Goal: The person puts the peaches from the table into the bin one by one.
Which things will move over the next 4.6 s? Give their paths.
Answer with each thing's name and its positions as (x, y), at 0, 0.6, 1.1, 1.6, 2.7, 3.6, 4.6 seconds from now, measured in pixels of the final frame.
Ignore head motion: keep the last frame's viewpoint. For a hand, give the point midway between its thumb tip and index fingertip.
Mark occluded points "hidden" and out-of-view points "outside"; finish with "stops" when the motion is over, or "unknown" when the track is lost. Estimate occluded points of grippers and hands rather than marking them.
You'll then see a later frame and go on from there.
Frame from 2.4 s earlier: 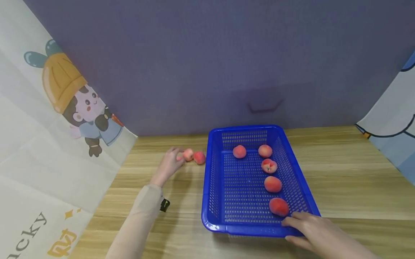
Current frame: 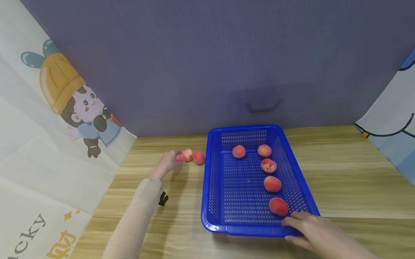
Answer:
pink peach: (179, 159) (187, 155) (196, 154) (206, 151) (238, 150) (245, 154) (244, 160)
left hand: (183, 158) (193, 155) (201, 155) (210, 150) (245, 151) (250, 154) (249, 159)

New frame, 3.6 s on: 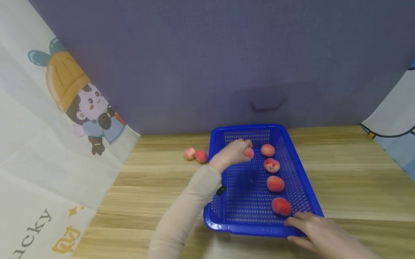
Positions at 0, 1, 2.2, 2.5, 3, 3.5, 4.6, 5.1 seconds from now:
pink peach: (248, 153) (247, 159) (247, 167) stops
left hand: (253, 153) (252, 158) (254, 164) (254, 165) (256, 165) (256, 161) (247, 147) (226, 141)

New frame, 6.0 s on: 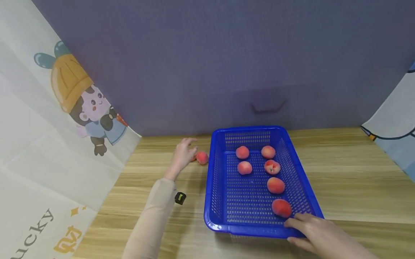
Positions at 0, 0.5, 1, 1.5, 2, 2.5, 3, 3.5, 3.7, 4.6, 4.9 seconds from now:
pale pink and cream peach: (192, 156) (192, 156) (191, 154) (191, 154) (192, 155) (191, 155) (190, 155) (193, 150) (194, 147) (204, 142) (209, 141)
left hand: (199, 144) (194, 149) (196, 152) (197, 152) (195, 153) (195, 154) (192, 154) (196, 151) (198, 146) (207, 141) (214, 141)

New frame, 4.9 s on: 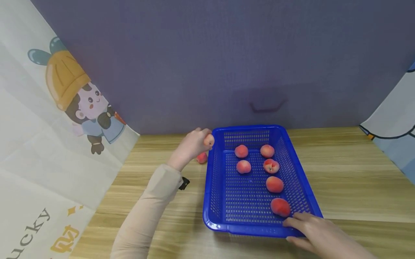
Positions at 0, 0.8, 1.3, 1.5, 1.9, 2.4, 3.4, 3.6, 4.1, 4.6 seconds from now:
pale pink and cream peach: (208, 140) (226, 144) (233, 147) (236, 148) (243, 153) (248, 161) (253, 175) (253, 177) (252, 181) (251, 183)
left hand: (213, 140) (231, 146) (239, 148) (243, 150) (249, 155) (253, 162) (258, 178) (260, 180) (258, 184) (255, 187)

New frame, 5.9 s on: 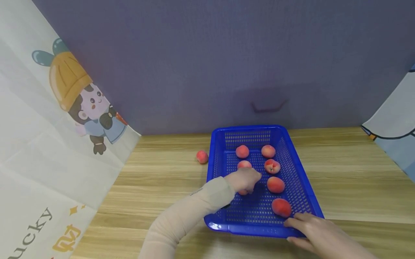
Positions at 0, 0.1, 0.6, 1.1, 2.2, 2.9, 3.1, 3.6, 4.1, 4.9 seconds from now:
left hand: (256, 190) (256, 189) (259, 181) (254, 165) (209, 141) (206, 149) (206, 151) (207, 154) stops

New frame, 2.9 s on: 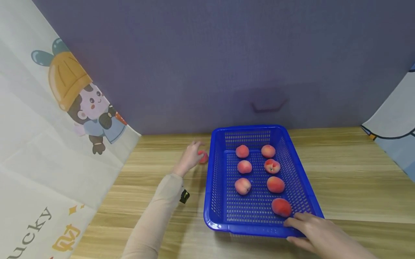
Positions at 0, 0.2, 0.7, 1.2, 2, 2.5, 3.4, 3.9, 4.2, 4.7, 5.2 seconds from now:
red peach: (202, 157) (202, 157) (202, 156) (202, 155) (201, 156) (198, 154) (200, 152) (208, 153) (215, 156) (233, 162) (247, 175)
left hand: (206, 149) (205, 151) (206, 154) (207, 155) (206, 156) (203, 155) (204, 152) (211, 154) (219, 155) (239, 164) (252, 178)

